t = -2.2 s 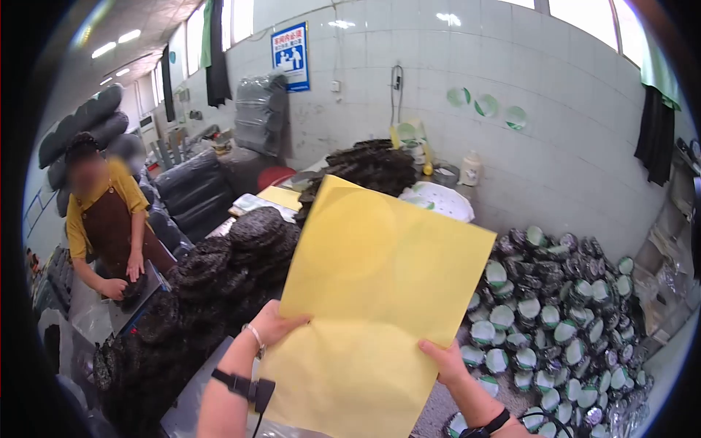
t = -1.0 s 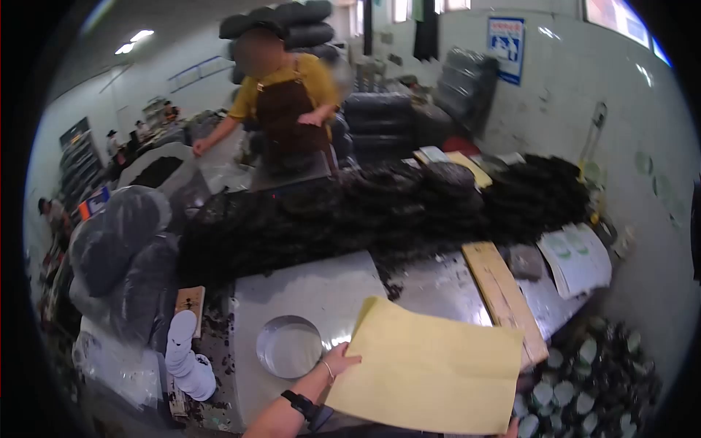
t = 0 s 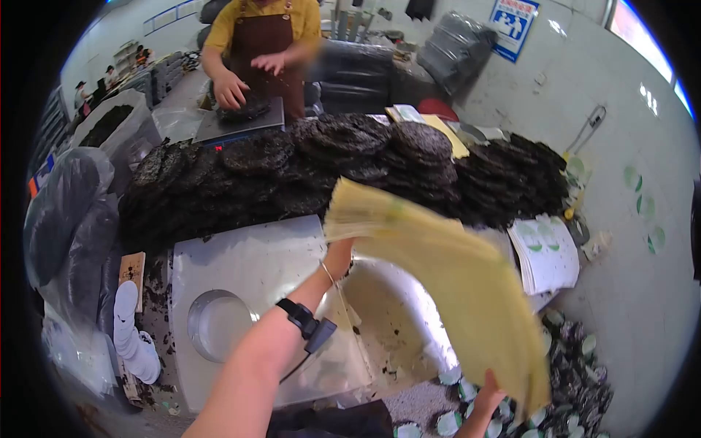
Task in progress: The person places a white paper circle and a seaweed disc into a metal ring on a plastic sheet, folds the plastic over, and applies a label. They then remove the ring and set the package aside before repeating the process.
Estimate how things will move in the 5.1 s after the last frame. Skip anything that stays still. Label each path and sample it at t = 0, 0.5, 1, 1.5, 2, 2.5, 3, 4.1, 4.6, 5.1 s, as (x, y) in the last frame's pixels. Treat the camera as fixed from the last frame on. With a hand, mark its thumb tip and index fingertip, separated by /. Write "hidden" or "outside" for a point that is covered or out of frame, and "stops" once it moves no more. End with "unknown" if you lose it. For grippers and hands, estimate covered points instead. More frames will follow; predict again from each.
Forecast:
stack of yellow-backed label sheets: (460, 279) (450, 288) (402, 344) (401, 356) (398, 371) (400, 360) (413, 348) (418, 342) (412, 344) (411, 338)
long tape-wrapped board: (466, 288) (466, 288) (466, 288) (466, 288) (466, 288) (465, 291) (496, 268) (462, 318) (461, 333) (463, 324)
left hand: (354, 241)/(360, 228) (364, 238)/(360, 225) (364, 257)/(353, 275) (329, 376)/(336, 395) (369, 398)/(377, 408) (374, 402)/(375, 404) (394, 381)/(394, 378) (385, 336)/(382, 344) stops
right hand: (486, 373)/(492, 365) (476, 367)/(479, 364) (437, 412)/(439, 405) (437, 415)/(425, 410) (423, 434)/(417, 428) (489, 352)/(482, 357) (532, 304)/(527, 309) (465, 390)/(456, 387) (465, 404)/(458, 403) (480, 390)/(474, 380)

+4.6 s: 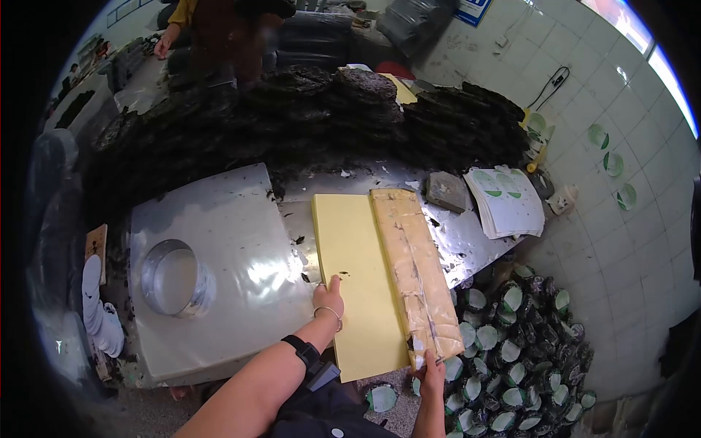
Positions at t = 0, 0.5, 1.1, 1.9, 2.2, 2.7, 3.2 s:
stack of yellow-backed label sheets: (364, 285) (365, 275) (356, 268) (354, 267) (353, 263) stops
long tape-wrapped board: (417, 274) (419, 265) (402, 246) (397, 238) (402, 241) (402, 238) (397, 242)
left hand: (334, 275)/(335, 285) (337, 275)/(336, 286) (342, 299)/(337, 301) (330, 274)/(322, 280) (330, 274)/(322, 280) (335, 280)/(330, 286) (342, 293)/(335, 295)
right hand: (430, 351)/(423, 351) (445, 335)/(438, 326) (437, 326)/(454, 323) (368, 233)/(396, 202) (372, 235)/(399, 206) (395, 301)/(430, 282) (358, 329)/(379, 300)

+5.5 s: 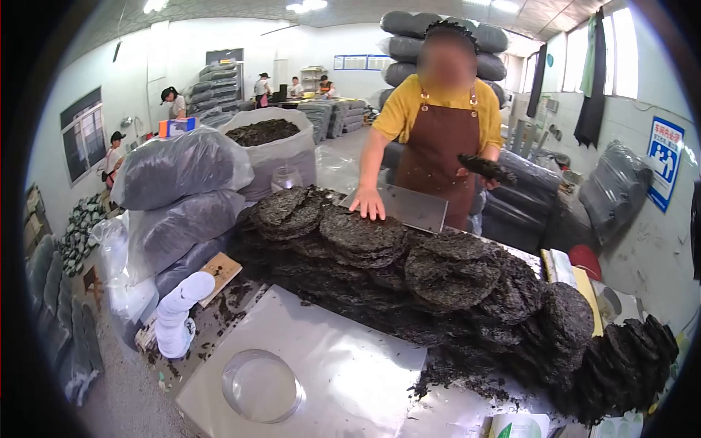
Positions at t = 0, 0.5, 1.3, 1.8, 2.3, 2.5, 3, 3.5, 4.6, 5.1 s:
metal ring: (262, 385) (262, 385) (262, 385) (267, 387) (256, 386) (254, 386) (252, 385) (229, 396) outside outside
stack of clear plastic sheets: (307, 378) (307, 378) (307, 378) (313, 395) (307, 397) (305, 397) (307, 396) stops

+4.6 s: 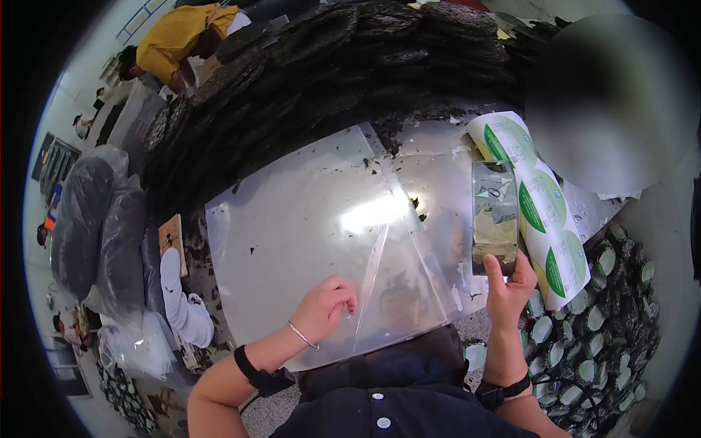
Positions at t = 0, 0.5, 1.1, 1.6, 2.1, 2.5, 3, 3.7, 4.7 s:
metal ring: (494, 217) (474, 218) (285, 252) (280, 252) (300, 244) stops
single clear plastic sheet: hidden (320, 249) (273, 236) (299, 260) (320, 244) stops
white paper circle: hidden hidden hidden (142, 284) (166, 261) (168, 265) hidden hidden hidden
dark seaweed disc: hidden hidden hidden hidden hidden (276, 34) (303, 32) (277, 244) (291, 242)
dark seaweed disc: hidden hidden hidden hidden hidden hidden hidden (257, 152) (295, 147)
left hand: (352, 303)/(356, 304) (422, 302)/(410, 302) (322, 274)/(327, 267) (265, 285)/(247, 263) (188, 266)/(187, 269) (182, 264)/(183, 272) (170, 270)/(165, 254) (275, 277)/(251, 236) (315, 270)/(295, 218)
right hand: (487, 256)/(492, 249) (463, 255)/(470, 253) (288, 311)/(286, 302) (318, 249)/(312, 234) (323, 136)/(312, 115) (297, 51)/(275, 10) (322, 46)/(289, 29) (313, 280)/(276, 253) (307, 137)/(322, 125)

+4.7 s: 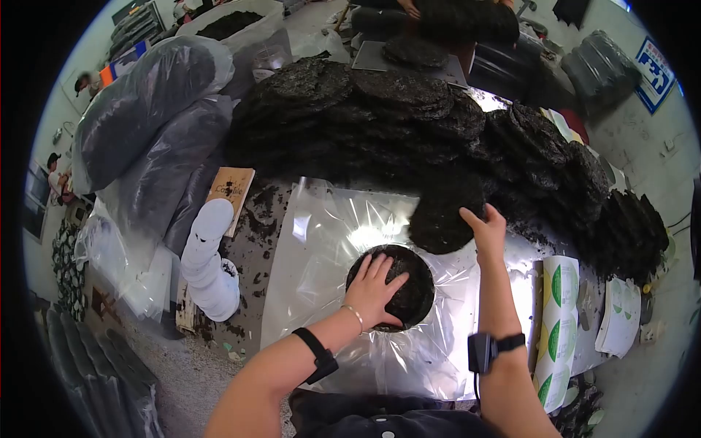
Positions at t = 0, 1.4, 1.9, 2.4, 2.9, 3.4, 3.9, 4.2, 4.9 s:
dark seaweed disc: (447, 214) (389, 290) (389, 290) (389, 295) (389, 295) (389, 295) (395, 295) (388, 296) (388, 296)
left hand: (400, 323)/(408, 271) (414, 320)/(421, 275) (409, 321)/(418, 281) (397, 423)/(408, 422) (389, 313)/(379, 302) (389, 282)/(389, 246) (382, 292)/(392, 277) (348, 254)/(356, 228) (372, 305)/(359, 280)
right hand: (462, 213)/(473, 208) (439, 324)/(446, 298) (493, 327)/(483, 320) (421, 363)/(467, 321) (405, 311)/(410, 277) (381, 299)/(384, 285) (400, 298)/(414, 268) (378, 307)/(386, 269) (387, 305)/(380, 277)

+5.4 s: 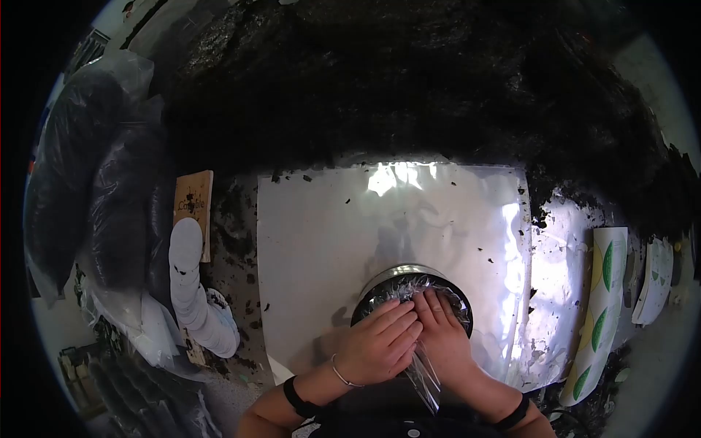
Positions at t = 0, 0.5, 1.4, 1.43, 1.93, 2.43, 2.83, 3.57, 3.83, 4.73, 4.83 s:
metal ring: (412, 312) (412, 312) (412, 312) (412, 312) (412, 312) (412, 312) (412, 312) (412, 312) (412, 312) (510, 399) (507, 399)
single clear plastic sheet: (412, 323) (410, 320) (406, 317) (406, 317) (406, 317) (406, 317) (406, 317) (406, 317) (406, 317) (419, 316) (402, 308)
dark seaweed disc: hidden hidden hidden hidden hidden hidden hidden hidden hidden (420, 336) (403, 330)
round green and white label: (612, 265) (612, 265) (612, 265) (612, 265) (620, 264) (656, 284) (428, 328) (399, 338) (395, 340) (423, 332) (403, 324)
left hand: (408, 344)/(420, 319) (408, 339)/(422, 296) (427, 346)/(443, 317) (428, 347)/(444, 318) (426, 344)/(442, 317) (424, 346)/(449, 318) (431, 339)/(428, 303) (385, 390)/(380, 357) (327, 328)/(339, 303) (393, 358)/(362, 323) (373, 347)/(344, 311)
right hand: (414, 334)/(408, 308) (420, 335)/(420, 303) (597, 274)/(612, 263) (596, 271)/(610, 261) (602, 279)/(610, 268) (651, 309)/(654, 308) (440, 375)/(449, 340) (391, 327)/(389, 287) (370, 341)/(364, 305) (476, 341)/(461, 317) (509, 369)/(478, 347)

